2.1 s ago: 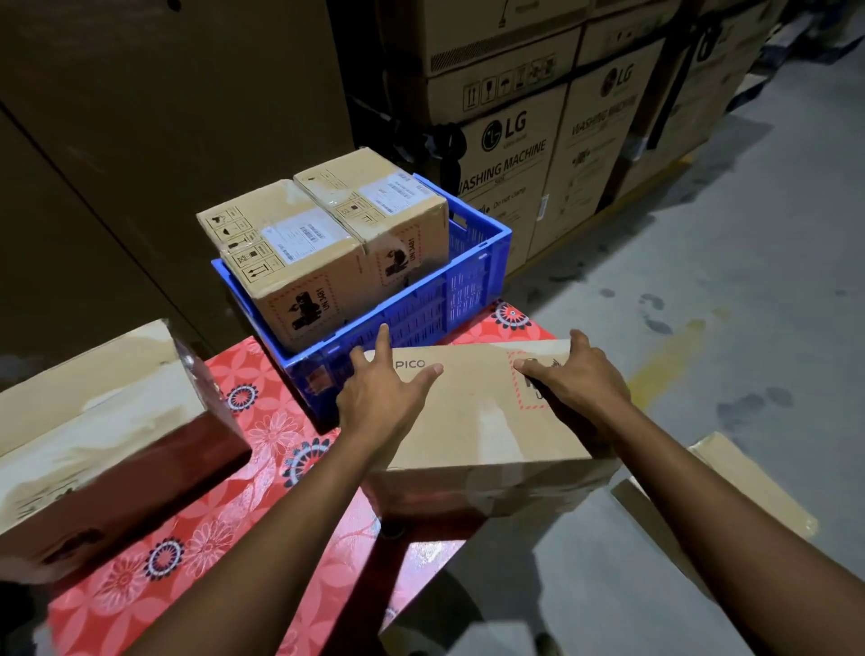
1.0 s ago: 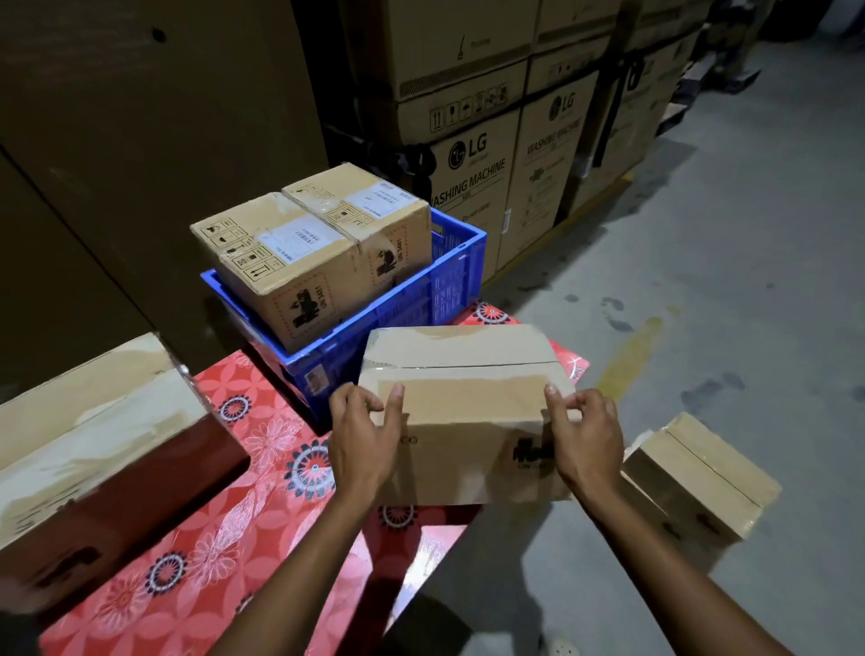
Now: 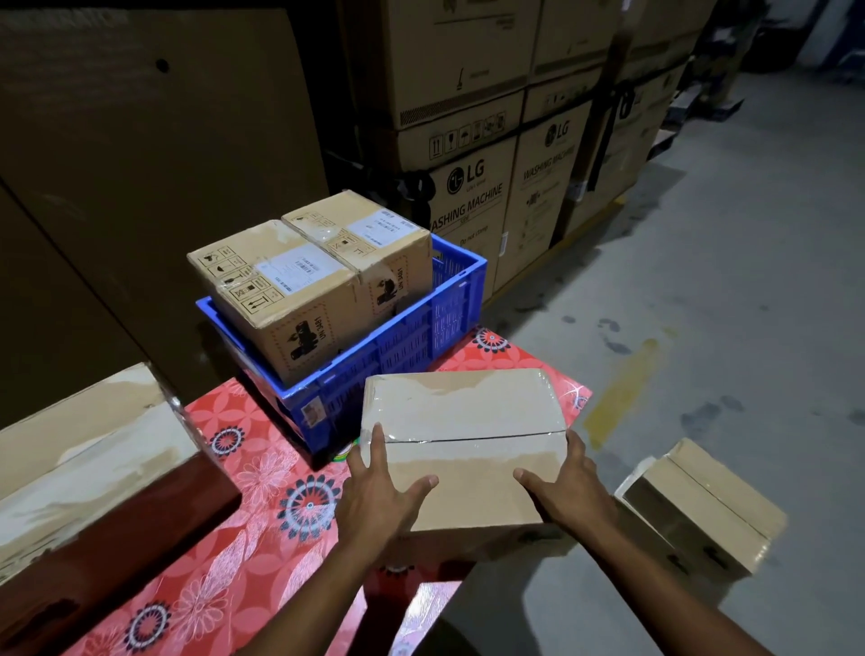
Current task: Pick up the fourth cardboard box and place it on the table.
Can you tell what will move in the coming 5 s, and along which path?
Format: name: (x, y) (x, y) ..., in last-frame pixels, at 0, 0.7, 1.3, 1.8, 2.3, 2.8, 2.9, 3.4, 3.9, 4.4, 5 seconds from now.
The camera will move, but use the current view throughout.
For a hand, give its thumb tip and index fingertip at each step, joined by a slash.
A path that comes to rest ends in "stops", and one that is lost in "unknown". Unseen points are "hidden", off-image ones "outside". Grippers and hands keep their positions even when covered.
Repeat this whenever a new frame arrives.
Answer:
brown PICO cardboard box with white tape strip: (468, 465) (476, 465) (480, 461) (479, 455) (485, 397) (483, 444) (485, 444) (484, 440) (484, 443) (481, 435) (486, 444)
left hand: (432, 474)/(371, 421) (428, 391)/(370, 373) (432, 392)/(373, 368) (419, 378)/(365, 365) (394, 364)/(371, 374) (431, 416)/(370, 394) (438, 414)/(369, 380) (442, 419)/(363, 372) (439, 370)/(376, 333) (443, 363)/(385, 334) (434, 378)/(393, 373)
right hand: (516, 471)/(571, 433) (507, 386)/(553, 379) (509, 384)/(555, 381) (531, 370)/(561, 375) (571, 361)/(590, 359) (546, 412)/(600, 389) (535, 411)/(595, 384) (526, 415)/(602, 381) (522, 364)/(579, 348) (508, 359)/(566, 342) (534, 378)/(566, 364)

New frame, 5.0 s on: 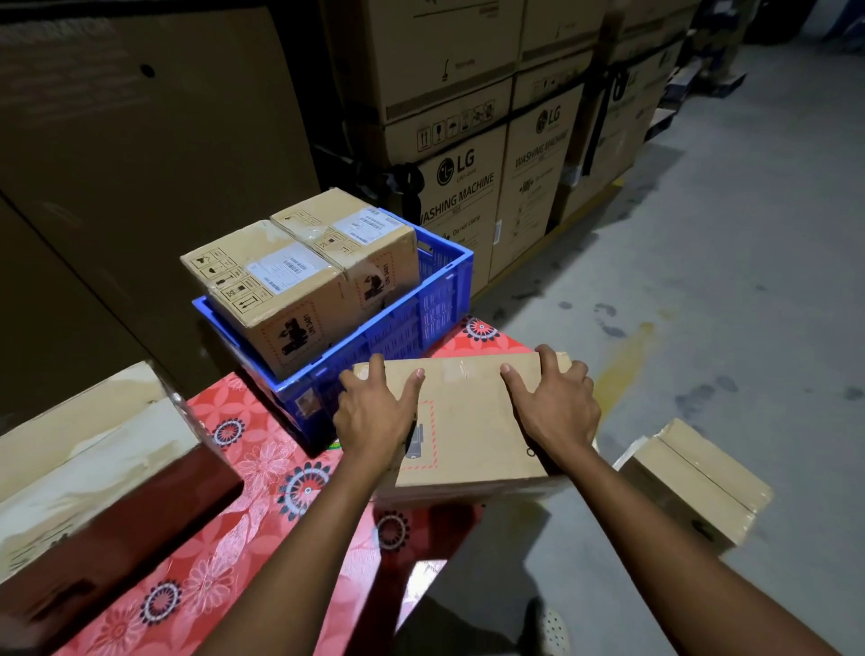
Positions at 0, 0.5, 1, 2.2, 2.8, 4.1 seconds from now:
brown PICO cardboard box with white tape strip: (466, 430) (462, 439) (457, 441) (464, 440) (470, 436) (420, 429)
left hand: (415, 370)/(378, 365) (391, 397)/(373, 411) (421, 448)/(368, 415) (419, 380)/(358, 370) (419, 379)/(366, 361) (385, 420)/(376, 372)
right hand: (511, 367)/(543, 354) (534, 397)/(553, 407) (505, 446)/(546, 436) (500, 377)/(546, 381) (508, 370)/(546, 380) (444, 406)/(444, 356)

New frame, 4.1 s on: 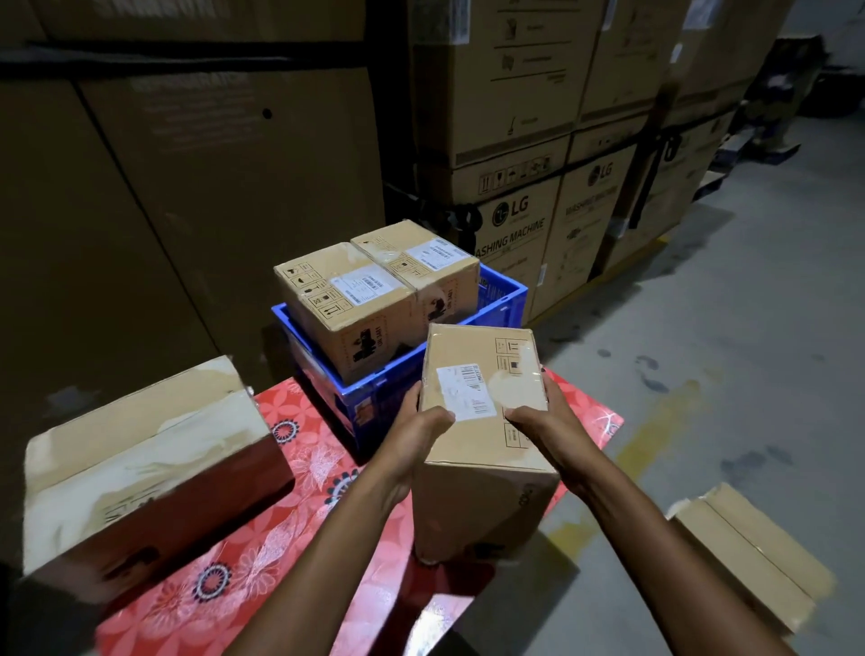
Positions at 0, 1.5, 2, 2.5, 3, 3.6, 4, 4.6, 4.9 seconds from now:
brown PICO cardboard box with white tape strip: (484, 440) (484, 436) (512, 438) (606, 453) (573, 491) (380, 592) (198, 527) (75, 394) (98, 408)
left hand: (454, 425)/(443, 384) (458, 362)/(458, 357) (481, 351)/(481, 343) (609, 421)/(588, 388) (523, 484)/(484, 455) (314, 629)/(246, 628) (62, 580)/outside outside outside
right hand: (508, 420)/(511, 374) (492, 361)/(515, 340) (489, 382)/(502, 374) (654, 408)/(662, 390) (636, 470)/(631, 448) (440, 519)/(433, 488) (270, 420)/(293, 394) (147, 321)/(166, 312) (181, 350)/(194, 330)

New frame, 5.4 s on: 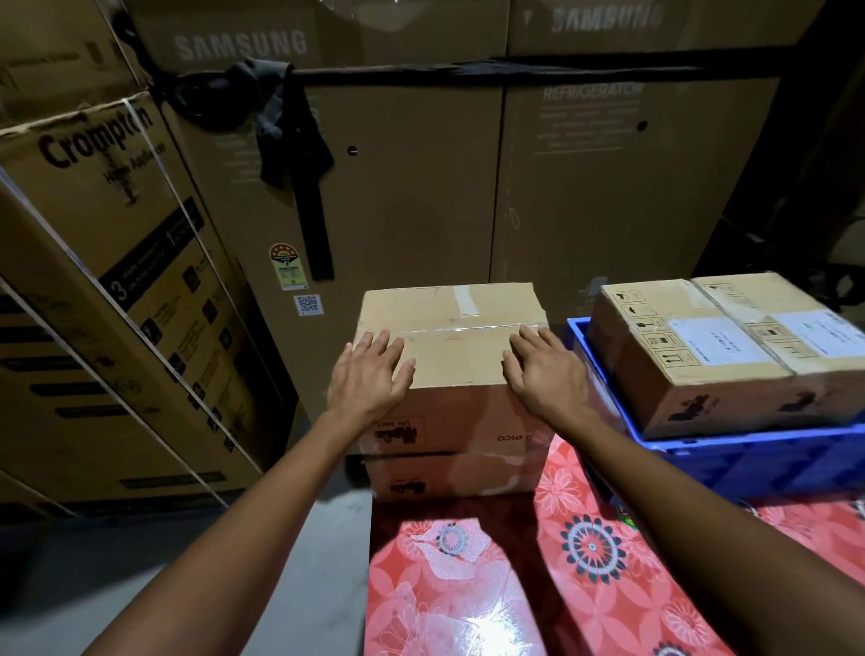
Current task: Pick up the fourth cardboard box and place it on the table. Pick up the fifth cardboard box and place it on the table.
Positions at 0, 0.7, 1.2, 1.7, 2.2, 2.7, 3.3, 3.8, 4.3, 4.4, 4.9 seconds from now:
left hand: (410, 358)/(398, 337) (481, 365)/(467, 338) outside unknown
right hand: (512, 353)/(522, 361) (551, 380)/(560, 351) outside unknown

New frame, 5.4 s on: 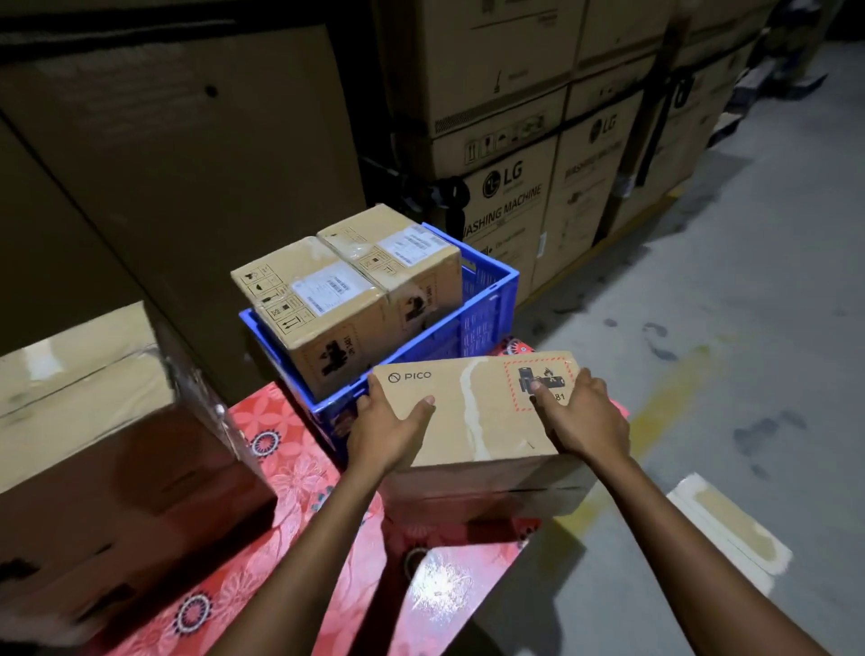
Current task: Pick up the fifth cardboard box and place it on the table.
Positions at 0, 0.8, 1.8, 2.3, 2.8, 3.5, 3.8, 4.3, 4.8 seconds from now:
brown PICO cardboard box with torn white streak: (480, 437) (491, 440) (489, 438) (490, 450) (509, 450) stops
left hand: (431, 397)/(377, 376) (442, 410)/(383, 371) (439, 375)/(386, 355) (429, 389)/(393, 372) (418, 433)/(403, 454) (472, 462)/(422, 402) (473, 460)/(421, 401) (479, 395)/(427, 361) (472, 384)/(412, 365)
right hand: (537, 382)/(579, 377) (539, 426)/(575, 390) (527, 373)/(577, 345) (554, 391)/(585, 375) (610, 452)/(615, 478) (547, 465)/(616, 436) (544, 464)/(614, 434) (548, 394)/(607, 387) (544, 393)/(608, 385)

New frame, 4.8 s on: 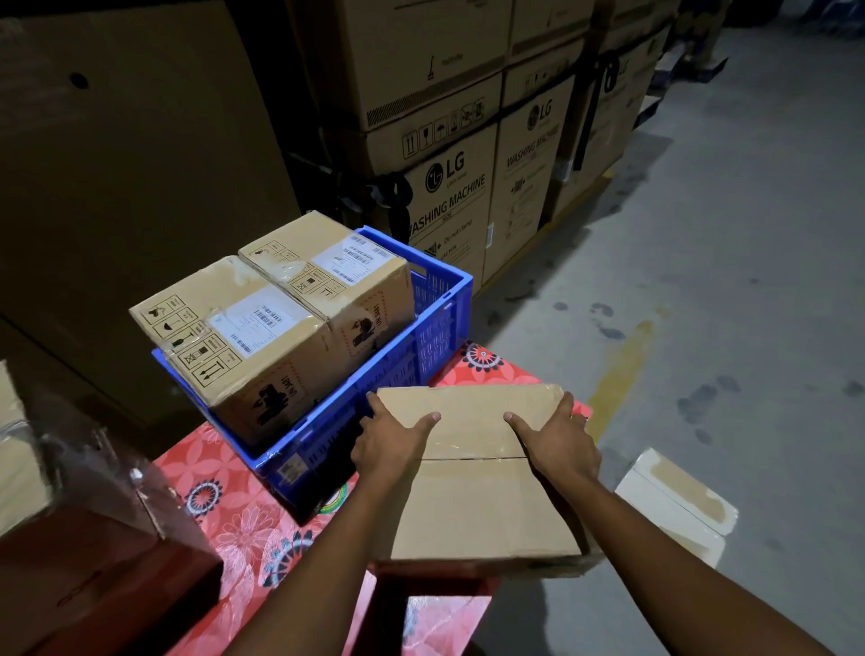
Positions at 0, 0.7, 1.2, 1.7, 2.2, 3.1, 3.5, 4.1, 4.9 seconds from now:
brown PICO cardboard box with torn white streak: (478, 480) (493, 490) (486, 481) (484, 488) (483, 483) (484, 480) (485, 477) (492, 524) (477, 490)
left hand: (434, 410)/(365, 394) (412, 409)/(379, 396) (390, 466)/(367, 454) (455, 451)/(380, 396) (461, 465)/(391, 402) (447, 413)/(386, 372) (443, 408)/(397, 382) (417, 446)/(391, 435) (426, 508)/(359, 465)
right hand: (510, 412)/(574, 394) (593, 405)/(607, 408) (617, 463)/(614, 475) (528, 452)/(585, 408) (519, 468)/(583, 412) (521, 411)/(589, 383) (523, 406)/(580, 380) (567, 458)/(596, 427) (534, 505)/(586, 485)

